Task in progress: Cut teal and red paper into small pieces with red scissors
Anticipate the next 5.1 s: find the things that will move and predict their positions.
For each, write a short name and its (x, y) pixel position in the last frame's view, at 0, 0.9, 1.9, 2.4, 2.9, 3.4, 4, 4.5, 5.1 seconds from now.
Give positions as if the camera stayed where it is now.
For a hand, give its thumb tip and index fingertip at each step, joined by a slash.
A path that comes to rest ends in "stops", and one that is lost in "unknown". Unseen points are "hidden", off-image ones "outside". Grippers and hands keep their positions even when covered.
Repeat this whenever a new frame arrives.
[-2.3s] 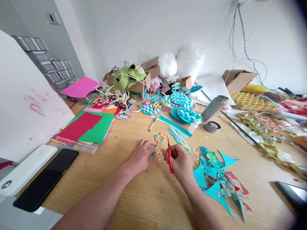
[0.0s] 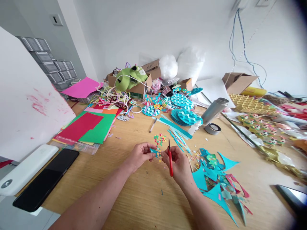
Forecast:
red scissors: (170, 159) (161, 165) stops
small teal paper piece: (154, 151) (149, 146) stops
left hand: (159, 154)/(157, 149) (152, 148)/(148, 146) (153, 150)/(153, 150) stops
right hand: (161, 153)/(166, 155) (153, 162)/(161, 165) (151, 161)/(159, 165) (151, 161)/(158, 164) stops

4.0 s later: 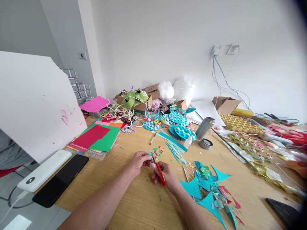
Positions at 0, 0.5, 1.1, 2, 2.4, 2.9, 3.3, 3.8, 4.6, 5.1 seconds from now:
left hand: (153, 157)/(152, 159) (153, 157)/(151, 159) (152, 158)/(151, 159) (152, 155)/(152, 159) (149, 152)/(151, 157) (154, 156)/(152, 160) stops

